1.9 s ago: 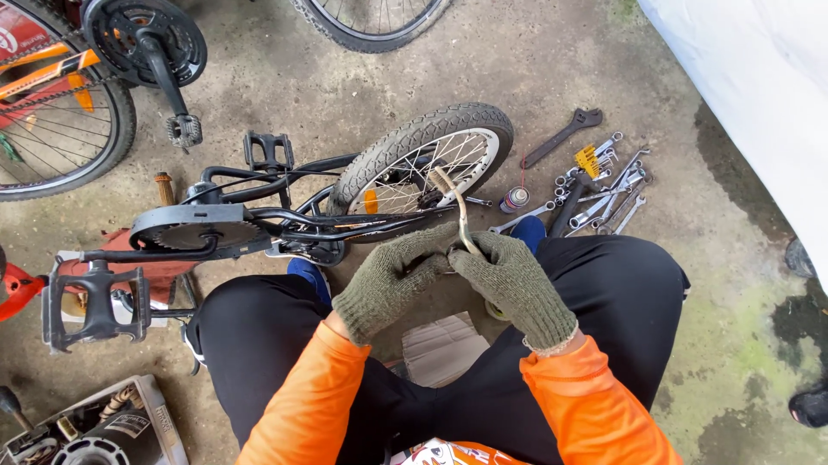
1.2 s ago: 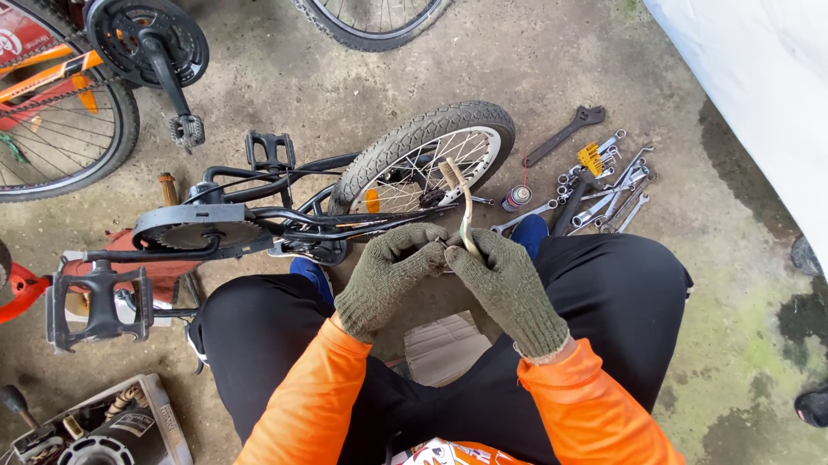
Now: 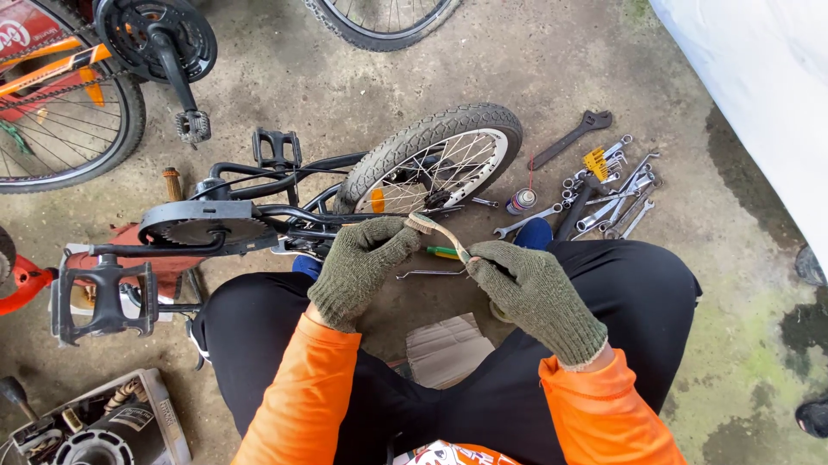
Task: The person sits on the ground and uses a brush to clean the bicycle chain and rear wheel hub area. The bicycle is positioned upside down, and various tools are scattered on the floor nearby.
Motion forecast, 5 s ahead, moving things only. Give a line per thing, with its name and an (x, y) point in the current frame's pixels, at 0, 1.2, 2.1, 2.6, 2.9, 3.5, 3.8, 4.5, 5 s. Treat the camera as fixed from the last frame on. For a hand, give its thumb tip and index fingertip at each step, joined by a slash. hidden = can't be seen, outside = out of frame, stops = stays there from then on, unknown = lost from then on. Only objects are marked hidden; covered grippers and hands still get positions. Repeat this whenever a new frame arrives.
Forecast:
left hand: (418, 234)/(422, 231) (423, 237)/(426, 235) (413, 227)/(415, 225) (426, 230)/(429, 227) (420, 229)/(423, 227) (411, 220)/(416, 226) (418, 219)/(422, 228) (415, 213)/(422, 220) (434, 229)/(435, 234)
right hand: (474, 273)/(472, 256) (469, 269)/(470, 253) (473, 269)/(473, 249) (472, 266)/(471, 249) (466, 268)/(466, 244) (472, 269)/(473, 250) (473, 267)/(473, 247) (467, 262)/(460, 241) (453, 271)/(450, 244)

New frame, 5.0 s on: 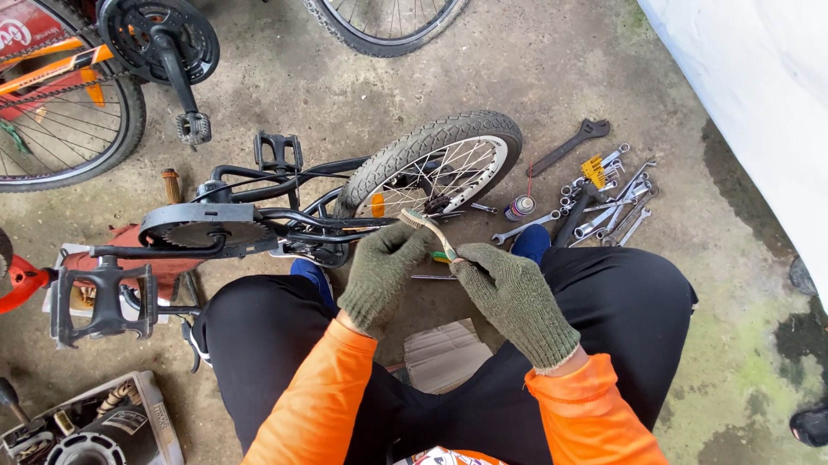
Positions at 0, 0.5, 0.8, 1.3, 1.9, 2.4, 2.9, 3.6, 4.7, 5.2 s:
old toothbrush: (444, 240) (450, 235) (448, 235) (468, 231) (456, 245) (459, 243) (449, 239) (450, 245) (446, 256) (443, 252)
left hand: (435, 233)/(436, 239) (413, 222)/(416, 224) (419, 225)/(418, 223) (453, 250)/(455, 242) (460, 261)/(461, 262) (452, 258)/(461, 264) (419, 226)/(422, 224) (411, 225)/(424, 225) (417, 230)/(428, 226) (420, 231)/(424, 219)
right hand: (453, 276)/(451, 249) (465, 267)/(464, 247) (461, 268)/(455, 245) (456, 278)/(470, 236) (469, 275)/(466, 247) (472, 271)/(469, 247) (452, 267)/(466, 242) (463, 287)/(467, 260) (455, 293)/(439, 270) (452, 290)/(435, 263)

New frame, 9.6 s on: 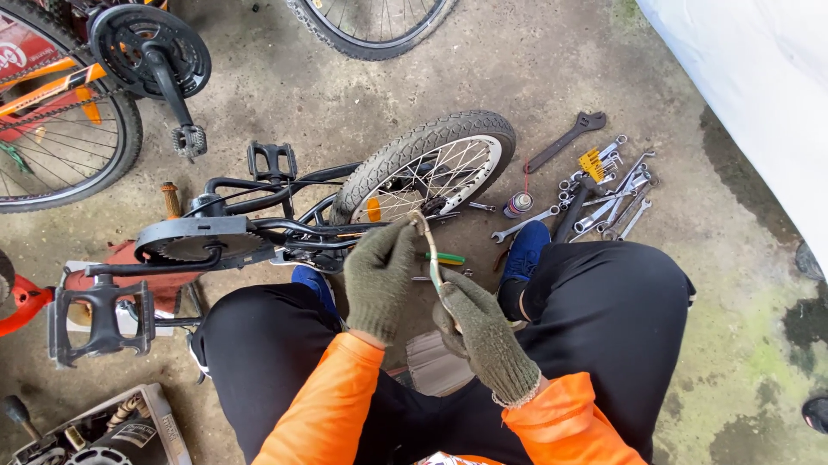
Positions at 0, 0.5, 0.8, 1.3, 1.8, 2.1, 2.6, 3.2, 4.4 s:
right hand: (446, 291)/(425, 274) (444, 291)/(429, 293) (446, 292)/(434, 264) (446, 294)/(436, 258) (446, 294)/(438, 260) (448, 288)/(439, 256) (449, 289)/(437, 256) (452, 289)/(441, 259) (449, 289)/(436, 263)

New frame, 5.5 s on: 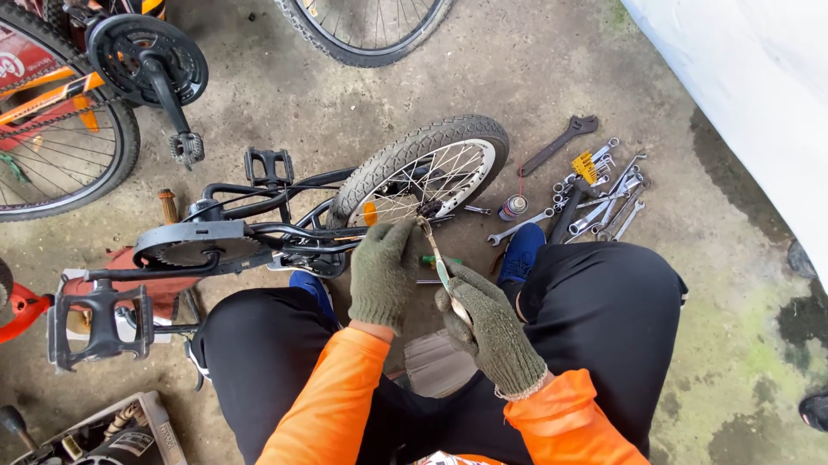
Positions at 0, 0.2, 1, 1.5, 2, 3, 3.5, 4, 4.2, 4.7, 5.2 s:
right hand: (458, 286)/(437, 260) (460, 283)/(439, 257) (462, 286)/(444, 260) (459, 287)/(439, 259) (477, 284)/(439, 275) (459, 287)/(437, 267) (466, 277)/(438, 284) (469, 282)/(440, 285) (460, 288)/(441, 258) (453, 288)/(433, 268) (459, 282)/(441, 266)

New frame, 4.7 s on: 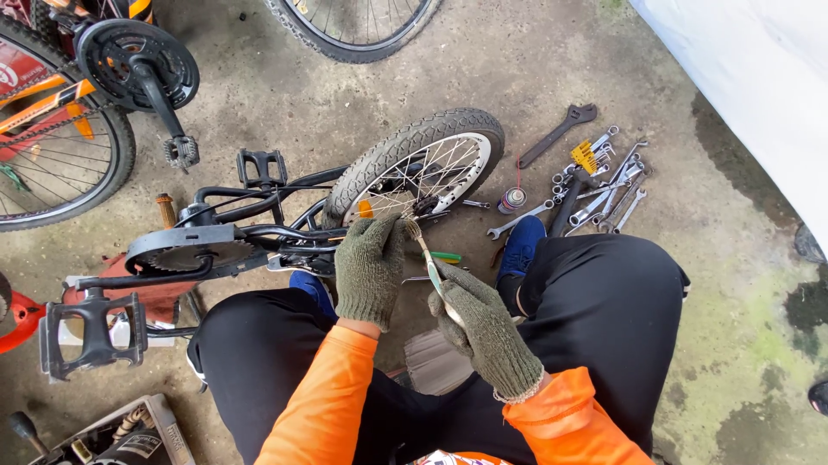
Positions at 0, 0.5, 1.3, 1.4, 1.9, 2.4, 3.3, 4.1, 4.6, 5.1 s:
small metal nut: (404, 216) (415, 223) (421, 222) (418, 218) (417, 216) (419, 221) stops
left hand: (402, 225)/(398, 221) (416, 235)/(413, 225) (423, 235)/(420, 228) (417, 229)/(414, 222) (417, 225)/(415, 222) (423, 233)/(420, 229) stops
right hand: (450, 288)/(429, 268) (456, 282)/(438, 266) (458, 280)/(440, 263) (455, 280)/(435, 259) (453, 281)/(435, 260) (453, 282)/(435, 254) (458, 281)/(445, 257) (454, 282)/(437, 264) (454, 284)/(436, 258) (451, 280)/(437, 253)

